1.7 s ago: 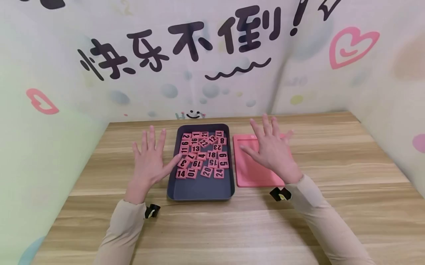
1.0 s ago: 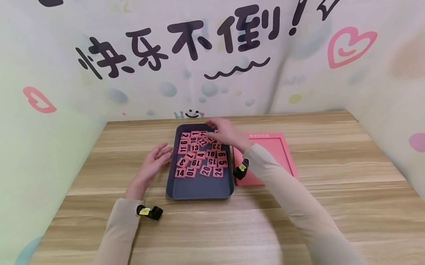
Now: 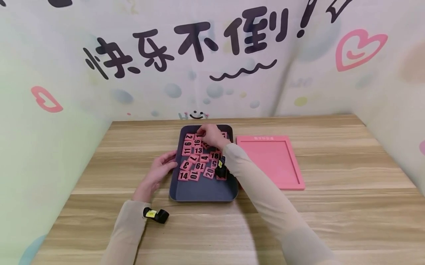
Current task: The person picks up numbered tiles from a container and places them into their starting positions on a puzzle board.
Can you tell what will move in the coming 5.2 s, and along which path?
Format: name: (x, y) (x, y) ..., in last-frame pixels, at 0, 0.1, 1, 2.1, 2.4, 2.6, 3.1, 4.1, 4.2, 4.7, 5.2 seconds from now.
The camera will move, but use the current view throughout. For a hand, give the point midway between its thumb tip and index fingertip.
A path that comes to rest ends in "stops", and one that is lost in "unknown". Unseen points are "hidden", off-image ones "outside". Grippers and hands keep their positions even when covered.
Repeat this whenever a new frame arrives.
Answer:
pink number 1 tile: (199, 137) (198, 137) (200, 137) (210, 133) (229, 133) (241, 137) (250, 147) (246, 144) stops
right hand: (199, 135) (199, 135) (203, 139) (212, 134) (230, 136) (241, 139) (251, 150) (249, 147) (246, 143) (209, 131) (193, 133)

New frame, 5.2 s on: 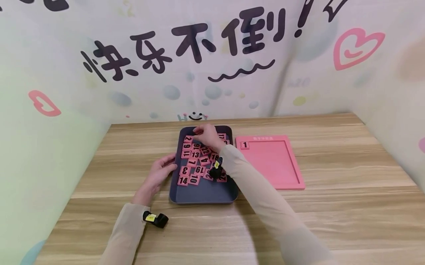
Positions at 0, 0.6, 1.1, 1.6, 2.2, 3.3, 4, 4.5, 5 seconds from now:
pink number 2 tile: (189, 139) (189, 139) (190, 138) (200, 135) (237, 139) (256, 150) (254, 143) stops
right hand: (192, 134) (188, 137) (189, 139) (200, 135) (236, 140) (256, 152) (255, 144) stops

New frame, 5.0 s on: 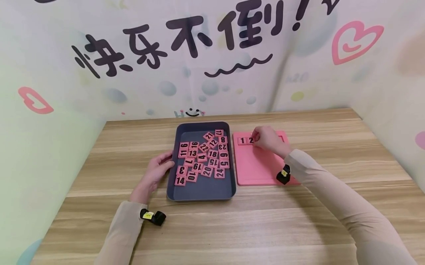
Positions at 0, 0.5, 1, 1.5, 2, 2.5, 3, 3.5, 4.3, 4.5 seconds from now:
pink number 3 tile: (181, 170) (181, 170) (181, 170) (181, 170) (181, 169) (181, 169) (201, 150) (242, 146) (263, 146) (264, 146)
right hand: (252, 140) (240, 132) (196, 148) (180, 167) (181, 169) (182, 169) (201, 152) (243, 148) (263, 148) (261, 147)

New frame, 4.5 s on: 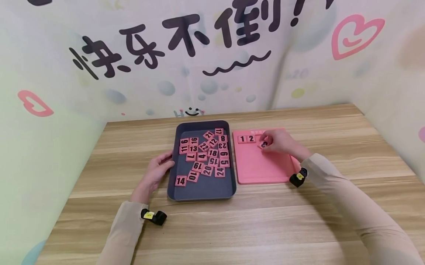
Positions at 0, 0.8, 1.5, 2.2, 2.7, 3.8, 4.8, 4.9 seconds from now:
right hand: (261, 146) (265, 146) (265, 143) (263, 141) (225, 139) (198, 151) (201, 155) (201, 155)

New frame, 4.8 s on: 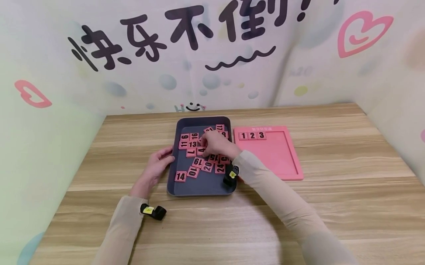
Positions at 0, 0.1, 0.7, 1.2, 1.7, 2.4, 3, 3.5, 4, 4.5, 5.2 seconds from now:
pink number 4 tile: (201, 151) (200, 151) (199, 146) (206, 135) (241, 130) (269, 139) (275, 139) (272, 138) (270, 134) stops
right hand: (201, 151) (202, 151) (199, 147) (206, 136) (241, 133) (268, 141) (274, 142) stops

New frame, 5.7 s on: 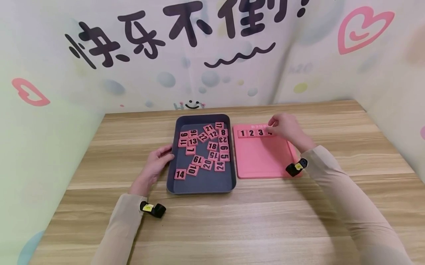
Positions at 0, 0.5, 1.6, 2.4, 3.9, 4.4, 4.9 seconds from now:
right hand: (267, 129) (246, 129) (220, 156) (222, 157) (219, 159) stops

